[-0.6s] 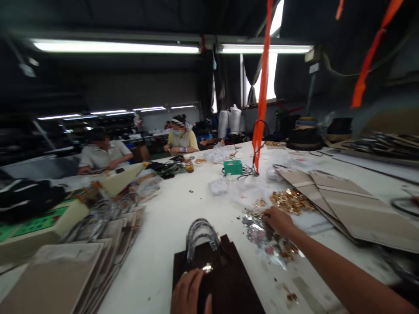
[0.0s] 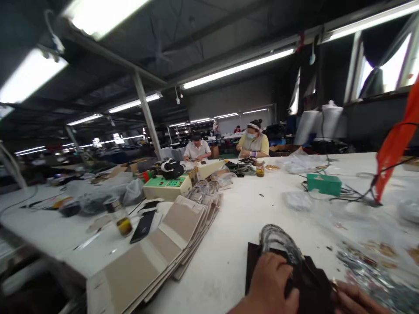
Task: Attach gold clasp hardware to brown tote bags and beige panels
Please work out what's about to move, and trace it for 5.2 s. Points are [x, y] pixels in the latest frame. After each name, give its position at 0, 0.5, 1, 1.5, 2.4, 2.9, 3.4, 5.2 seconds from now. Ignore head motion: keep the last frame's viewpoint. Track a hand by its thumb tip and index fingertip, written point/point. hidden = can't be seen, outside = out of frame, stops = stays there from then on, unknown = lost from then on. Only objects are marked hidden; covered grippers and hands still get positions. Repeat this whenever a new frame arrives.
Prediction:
brown tote bag panel with beige backing: [298, 288] [260, 289] outside [345, 312] [351, 313] outside outside hidden
small gold clasp: hidden hidden [307, 302] [305, 289] [334, 268] [339, 280] [337, 278] hidden
left hand: [298, 299]/[294, 273] [310, 302]/[304, 295] [307, 270]/[312, 268] [314, 267]/[321, 271] [315, 262]/[307, 254] [320, 266]/[311, 267] [334, 272]/[320, 271] unknown

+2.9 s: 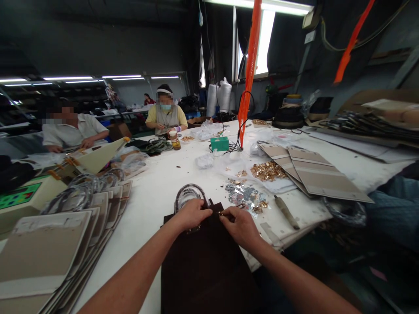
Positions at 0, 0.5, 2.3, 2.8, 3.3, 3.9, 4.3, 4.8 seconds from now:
brown tote bag panel with beige backing: [204, 270] [204, 268] hidden outside outside stops
brown tote bag panel with beige backing: hidden hidden [192, 257] [192, 257] [202, 255] [203, 262] [203, 267] [186, 250]
small gold clasp: hidden hidden hidden hidden hidden [254, 231] [232, 232] [218, 240]
right hand: [223, 216]/[220, 217] [221, 218]/[221, 217] [186, 246]/[186, 248] [187, 247]/[186, 251] [215, 230]/[211, 228] [255, 234]/[256, 234] [229, 236]/[231, 235] unknown

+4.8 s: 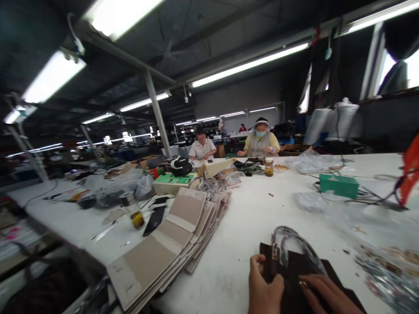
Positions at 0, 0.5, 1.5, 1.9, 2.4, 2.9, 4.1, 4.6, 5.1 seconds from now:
brown tote bag panel with beige backing: [298, 288] outside outside outside outside outside outside [308, 302] [310, 301]
small gold clasp: outside [331, 308] [325, 297] [320, 295] [320, 296] [320, 299] [319, 298] hidden hidden
left hand: [284, 276]/[272, 262] [292, 296]/[287, 283] [295, 283]/[297, 282] [294, 283]/[297, 283] [295, 283]/[297, 280] [294, 283]/[296, 280] [296, 287]/[297, 286] [293, 282]/[296, 280] unknown

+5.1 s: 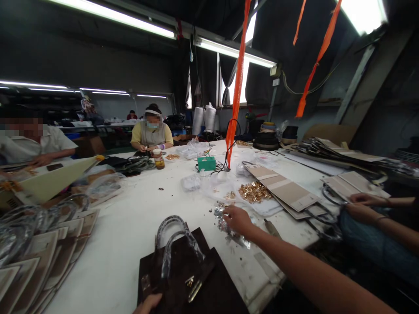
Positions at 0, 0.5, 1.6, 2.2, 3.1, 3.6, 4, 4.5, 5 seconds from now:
brown tote bag panel with beige backing: [187, 304] [190, 298] outside outside outside outside [186, 305] outside outside
small gold clasp: hidden hidden outside outside outside outside [143, 311] hidden hidden
right hand: [225, 216]/[222, 215] [233, 200]/[232, 201] outside outside outside outside [226, 212]/[225, 209] [227, 204]/[229, 206] [216, 252]/[214, 255]

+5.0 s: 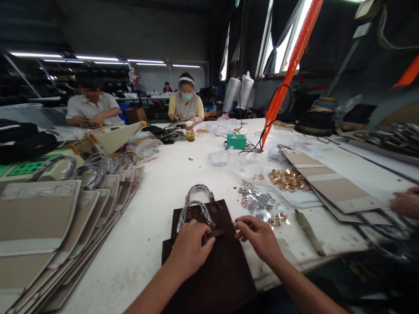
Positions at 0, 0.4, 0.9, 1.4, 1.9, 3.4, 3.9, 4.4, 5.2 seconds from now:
brown tote bag panel with beige backing: [209, 272] [208, 277] [209, 271] [209, 280] [209, 284] hidden hidden hidden outside
small gold clasp: [235, 224] [230, 224] [224, 224] [227, 230] [231, 238] hidden hidden hidden hidden
left hand: [212, 238]/[210, 236] [222, 219]/[223, 213] [212, 230]/[209, 218] [215, 228]/[209, 222] [220, 231]/[211, 228] unknown
right hand: [237, 222]/[235, 223] [212, 250]/[205, 247] [226, 230]/[221, 224] [231, 235]/[225, 229] [235, 245]/[228, 237] unknown

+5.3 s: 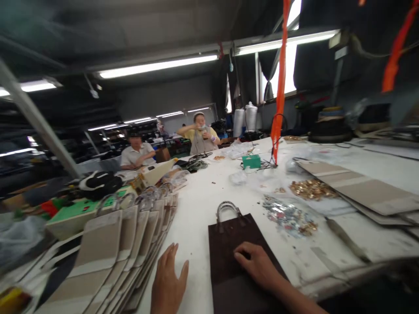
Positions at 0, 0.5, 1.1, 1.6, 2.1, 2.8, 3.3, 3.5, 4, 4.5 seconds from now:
brown tote bag panel with beige backing: [242, 266] [242, 266] [242, 266] [234, 275] [224, 258] [219, 218] [222, 210] [225, 210] stops
small gold clasp: hidden hidden hidden [269, 223] [239, 232] [240, 216] stops
right hand: [237, 254]/[235, 260] [238, 251]/[233, 251] [303, 230]/[299, 226] [269, 226]/[267, 223] [238, 232]/[237, 230] [242, 216]/[243, 218] [238, 212]/[238, 213] [239, 213]/[238, 214] [240, 214]/[236, 215] [241, 212]/[240, 213]

